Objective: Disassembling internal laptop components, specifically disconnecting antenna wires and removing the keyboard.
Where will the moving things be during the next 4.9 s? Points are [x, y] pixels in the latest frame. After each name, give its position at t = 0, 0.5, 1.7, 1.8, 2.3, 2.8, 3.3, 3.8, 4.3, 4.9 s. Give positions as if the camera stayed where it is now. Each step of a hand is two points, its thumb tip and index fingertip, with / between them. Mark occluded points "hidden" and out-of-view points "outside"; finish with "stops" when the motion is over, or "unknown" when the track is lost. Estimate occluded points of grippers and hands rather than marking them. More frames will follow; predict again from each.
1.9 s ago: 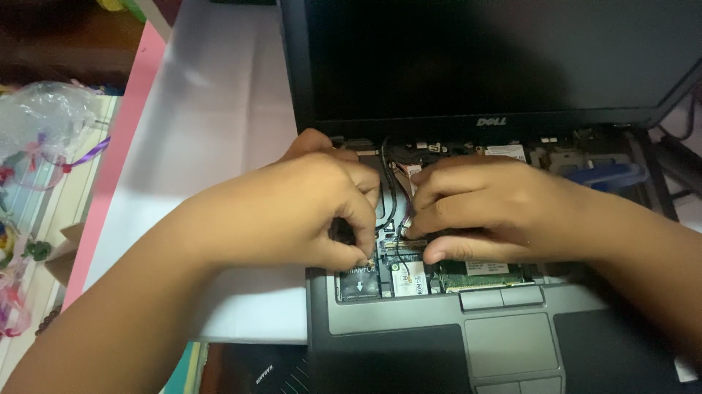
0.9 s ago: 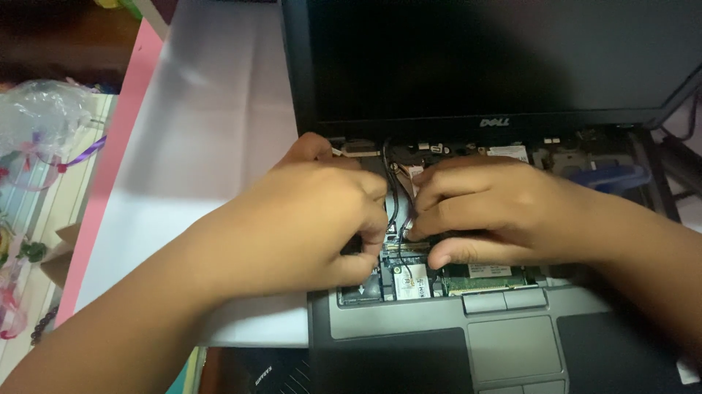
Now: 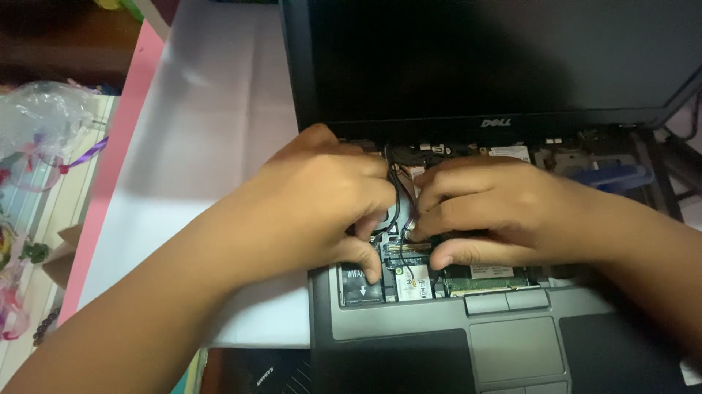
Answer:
black antenna wire: [396, 210] [396, 209] [400, 208] [402, 207] [439, 214] [423, 197] [417, 187] [417, 190] [419, 196] [416, 202]
left hand: [376, 288]/[354, 236] [366, 255]/[359, 225] [381, 211]/[352, 203] [381, 202]/[352, 201] [477, 132]/[423, 134] [357, 161]/[383, 172] [355, 172]/[392, 175] [351, 170]/[400, 163] [350, 175]/[379, 175] [361, 196]/[406, 196]
right hand: [435, 270]/[412, 238] [433, 271]/[414, 239] [429, 272]/[411, 277] [439, 269]/[420, 270] [459, 281]/[456, 251] [453, 244]/[437, 247] [452, 239]/[434, 237] [458, 218]/[472, 211] [446, 210]/[450, 211] [426, 247]/[423, 236]

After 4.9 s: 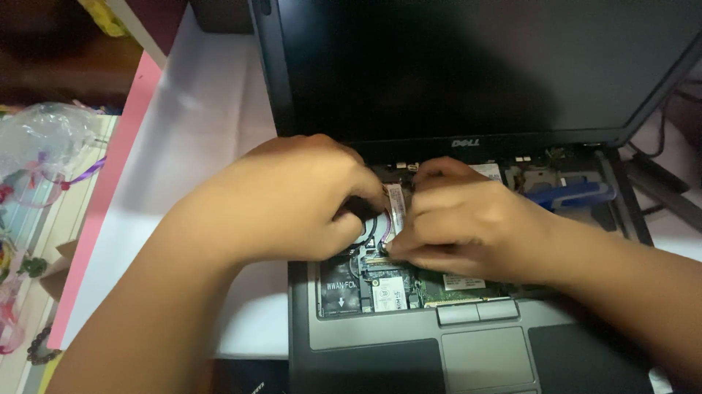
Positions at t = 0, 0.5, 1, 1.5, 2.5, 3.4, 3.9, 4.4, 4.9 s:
black antenna wire: [388, 222] [386, 225] [404, 243] [407, 268] [397, 247] [402, 271] [405, 285] [403, 282] hidden
left hand: [337, 217]/[382, 216] [336, 218]/[389, 213] [365, 258]/[373, 269] [380, 255]/[367, 270] [372, 260]/[367, 256] [388, 264]/[376, 268] [395, 276]/[383, 273] [376, 264]/[367, 284] [390, 254]/[379, 261]
right hand: [398, 264]/[394, 254] [402, 273]/[397, 260] [450, 234]/[420, 240] [453, 196]/[435, 203] [420, 293]/[396, 279] [437, 210]/[420, 211] [437, 209]/[420, 210] [434, 212]/[418, 210] [435, 215]/[419, 214]

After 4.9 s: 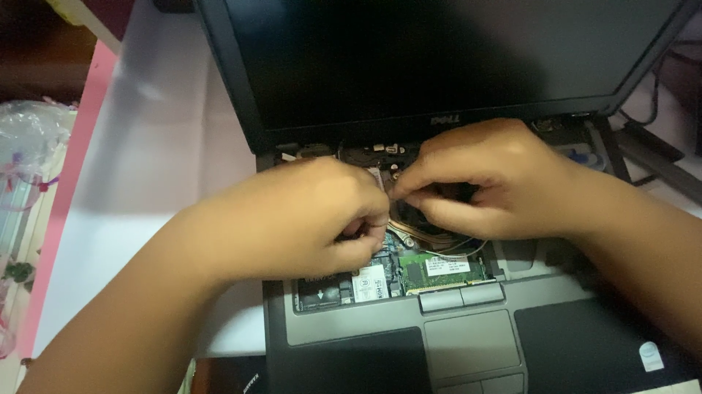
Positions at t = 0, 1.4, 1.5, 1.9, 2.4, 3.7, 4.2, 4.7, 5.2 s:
blue-handled screwdriver: [581, 159] [581, 159] [581, 159] [581, 159] [581, 159] [530, 168] [555, 159] outside [700, 181]
black antenna wire: hidden [389, 247] [389, 247] [392, 248] [386, 251] [372, 211] stops
left hand: [366, 242]/[354, 249] [367, 245]/[378, 249] [364, 242]/[375, 255] [374, 244]/[371, 253] [370, 252]/[376, 251] [387, 148]/[379, 140] [345, 82]/[345, 75] [505, 315]/[502, 238] [497, 292]/[492, 231]
right hand: [409, 198]/[391, 198] [410, 196]/[399, 191] [408, 190]/[398, 185] [404, 192]/[396, 190] [404, 193]/[393, 188] [554, 186]/[511, 160] [603, 175]/[583, 161] outside [693, 224]/[693, 196]

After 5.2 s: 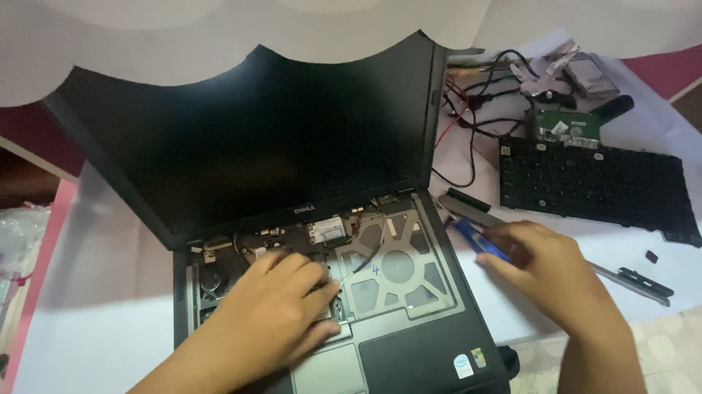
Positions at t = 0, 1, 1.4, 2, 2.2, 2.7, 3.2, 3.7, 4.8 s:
blue-handled screwdriver: [469, 233] [437, 235] stops
black antenna wire: [245, 284] [245, 284] [245, 284] [261, 297] [261, 296] [254, 293] [255, 296] [251, 299] [247, 289]
white and grey antenna wires in black sleeve: [362, 267] [362, 267] [362, 267] [320, 290] [322, 271] [332, 255] [357, 209] [352, 216] [347, 220]
left hand: [338, 333]/[334, 287] [252, 308]/[262, 279] [236, 313]/[244, 283] [259, 321]/[262, 311] [248, 307]/[252, 305] [242, 300]/[244, 295] [244, 316]/[246, 311] [241, 323]/[238, 320] [232, 317]/[228, 324]
right hand: [480, 262]/[489, 239] [415, 275]/[410, 257] [346, 294]/[337, 274] [323, 293]/[322, 291] [324, 278]/[316, 277] [331, 260]/[326, 258] [356, 217]/[353, 217] [351, 223]/[351, 224] [347, 232]/[345, 230]

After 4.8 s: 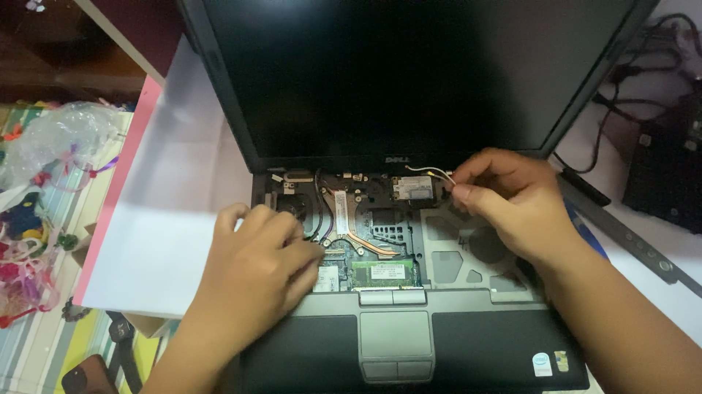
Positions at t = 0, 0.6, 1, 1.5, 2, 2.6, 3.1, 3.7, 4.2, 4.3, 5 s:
white and grey antenna wires in black sleeve: [451, 181] [453, 182] [448, 186] [448, 187] [447, 188] [446, 188] [445, 188] [447, 188] [444, 187] [442, 189] [433, 211]
left hand: [315, 254]/[311, 260] [319, 260]/[321, 256] [316, 271]/[324, 256] [336, 258]/[329, 258] [337, 255]/[321, 254] [333, 256]/[341, 252] [321, 244]/[327, 250] [311, 274]/[339, 256] [310, 264]/[327, 253] [314, 260]/[327, 244] [423, 227]/[433, 206]
right hand: [457, 193]/[454, 191] [457, 189]/[456, 191] [451, 193]/[448, 191] [451, 194]/[447, 189] [449, 196]/[445, 191] [449, 194]/[446, 192] [448, 194]/[446, 191] [450, 194]/[448, 192] [448, 193]/[445, 191] [444, 197]/[442, 193] [437, 219]/[432, 207]

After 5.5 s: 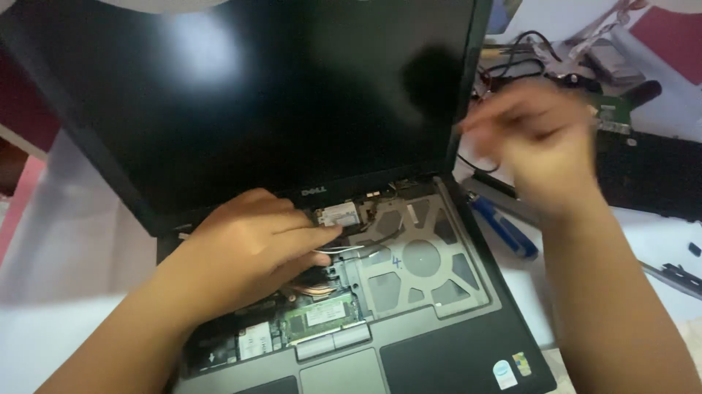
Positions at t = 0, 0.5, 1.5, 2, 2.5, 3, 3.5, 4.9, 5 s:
white and grey antenna wires in black sleeve: [371, 245] [352, 230] [370, 251] [350, 232] [340, 225] [328, 203] [328, 200] [351, 225] [353, 226]
left hand: [321, 259]/[332, 234] [280, 244]/[299, 239] [329, 267]/[319, 270] [286, 249]/[277, 255] [298, 247]/[295, 244] [278, 210]/[278, 216] [279, 205]/[285, 199] [306, 230]/[318, 222] [305, 227]/[318, 223]
right hand: [472, 125]/[473, 129] [417, 209]/[399, 197] [410, 203]/[395, 198] [406, 201]/[393, 193] [394, 200]/[382, 191] [430, 200]/[401, 203] [423, 185]/[404, 176] [423, 185]/[410, 171] [413, 201]/[394, 186]

